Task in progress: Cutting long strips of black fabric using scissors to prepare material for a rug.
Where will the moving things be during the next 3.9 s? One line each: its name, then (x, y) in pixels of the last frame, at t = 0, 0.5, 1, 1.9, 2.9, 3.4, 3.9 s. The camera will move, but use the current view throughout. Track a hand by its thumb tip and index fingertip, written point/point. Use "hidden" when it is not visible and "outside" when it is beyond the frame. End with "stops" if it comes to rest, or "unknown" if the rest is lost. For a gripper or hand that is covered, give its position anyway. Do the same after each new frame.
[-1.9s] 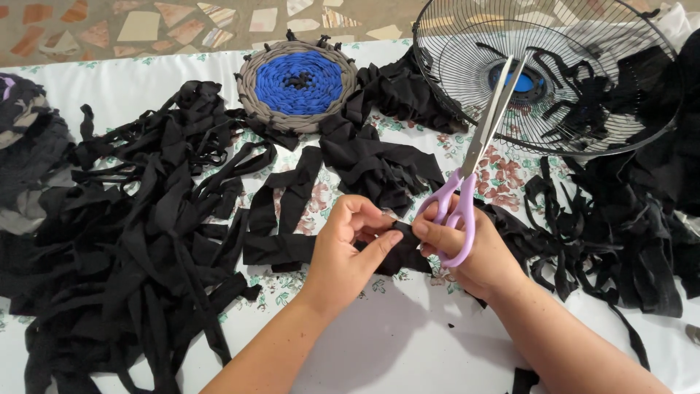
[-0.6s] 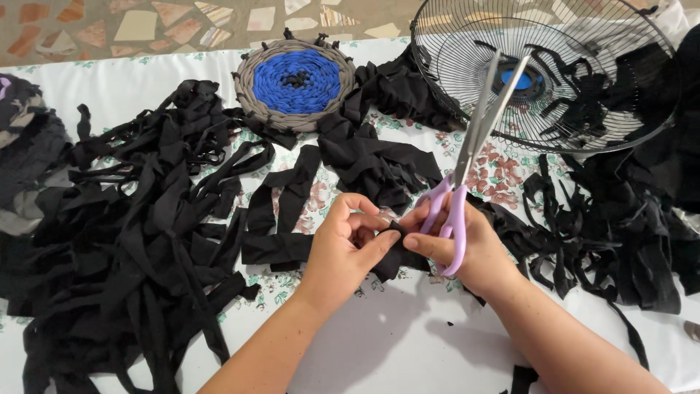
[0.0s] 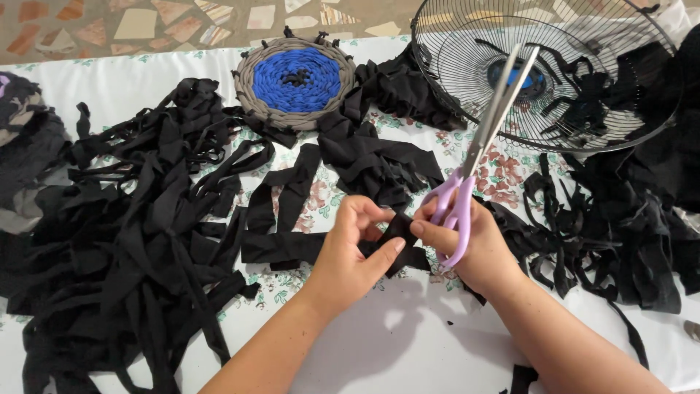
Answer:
scissors with lilac handles: (468, 170) (474, 164) (410, 197) (360, 242) (375, 235) (373, 236) (379, 237)
long black fabric strip: (397, 239) (399, 241) (331, 225) (315, 204) (315, 207) (324, 208) (310, 210)
left hand: (398, 244)/(378, 218) (395, 249)/(402, 230) (331, 191)/(328, 180) (316, 189)/(293, 149) (321, 197)/(304, 147) (312, 183)/(296, 158) (299, 183)/(270, 159)
right hand: (415, 230)/(427, 215) (424, 223)/(436, 210) (401, 253)/(392, 250) (365, 288)/(372, 293) (381, 276)/(392, 286) (382, 279)/(393, 286) (395, 283)/(410, 285)

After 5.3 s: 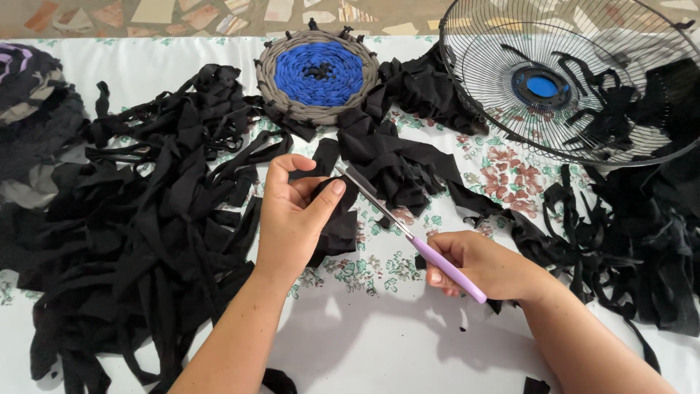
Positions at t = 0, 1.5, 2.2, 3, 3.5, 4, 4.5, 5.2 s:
scissors with lilac handles: (409, 234) (422, 228) (409, 226) (418, 244) (422, 242) (422, 248) (421, 248) (428, 251)
long black fabric strip: (339, 213) (342, 224) (353, 216) (341, 233) (339, 231) (341, 238) (342, 241) (347, 246)
left hand: (339, 187)/(313, 167) (353, 213)/(324, 152) (348, 207)/(332, 166) (353, 218)/(329, 169) (344, 213)/(319, 162) (352, 228)/(328, 160) (351, 232)/(331, 159) (358, 240)/(339, 163)
right hand: (424, 275)/(433, 277) (433, 269)/(445, 267) (423, 267)/(423, 263) (447, 281)/(450, 279) (448, 279)/(455, 275) (452, 289)/(459, 282) (449, 289)/(454, 282) (453, 292)/(464, 282)

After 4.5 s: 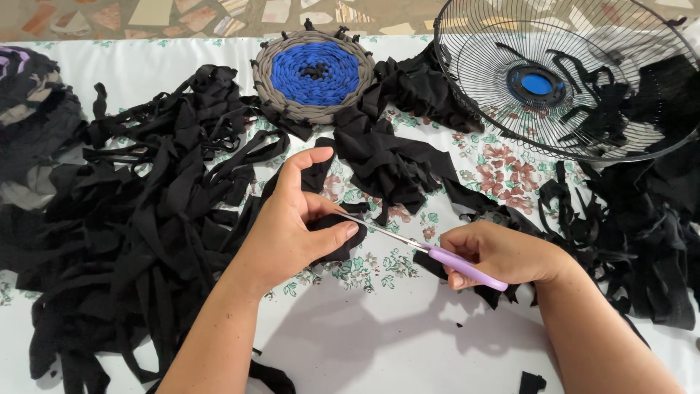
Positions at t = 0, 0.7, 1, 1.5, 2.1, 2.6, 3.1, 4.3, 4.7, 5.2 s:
scissors with lilac handles: (420, 246) (428, 249) (428, 250) (426, 244) (474, 174) (474, 180) (481, 174) (490, 169) (492, 173) (480, 193)
long black fabric strip: (341, 239) (346, 243) (350, 245) (351, 242) (408, 245) (405, 246) (414, 237) (410, 243) (415, 246) (409, 243)
left hand: (351, 230)/(330, 157) (357, 237)/(338, 161) (363, 243)/(344, 165) (363, 238)/(345, 165) (405, 237)/(384, 197) (405, 233)/(384, 207) (410, 234)/(408, 233) (410, 237)/(408, 229) (417, 242)/(414, 239) (407, 233)/(407, 226)
right hand: (449, 287)/(454, 280) (452, 289)/(463, 280) (451, 289)/(459, 278) (452, 278)/(458, 274) (428, 240)/(431, 220) (426, 243)/(436, 228) (432, 235)/(441, 218) (437, 230)/(437, 211) (433, 235)/(443, 214) (425, 238)/(428, 226)

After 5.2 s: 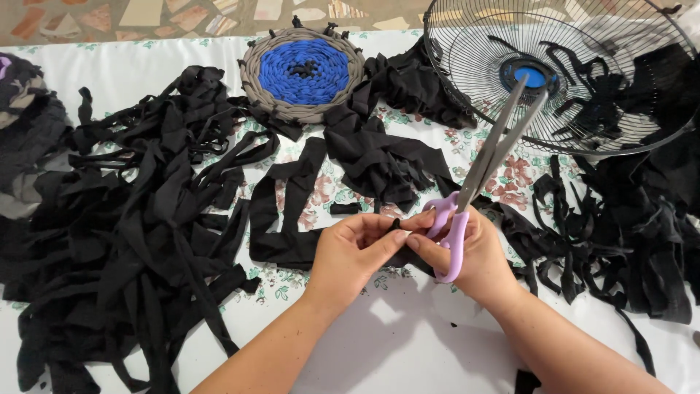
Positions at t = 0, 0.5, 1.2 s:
scissors with lilac handles: (468, 194) (429, 208) (468, 187)
long black fabric strip: (398, 246) (363, 231) (402, 243)
left hand: (396, 236)/(396, 229) (359, 214)/(362, 209) (405, 246)/(405, 241)

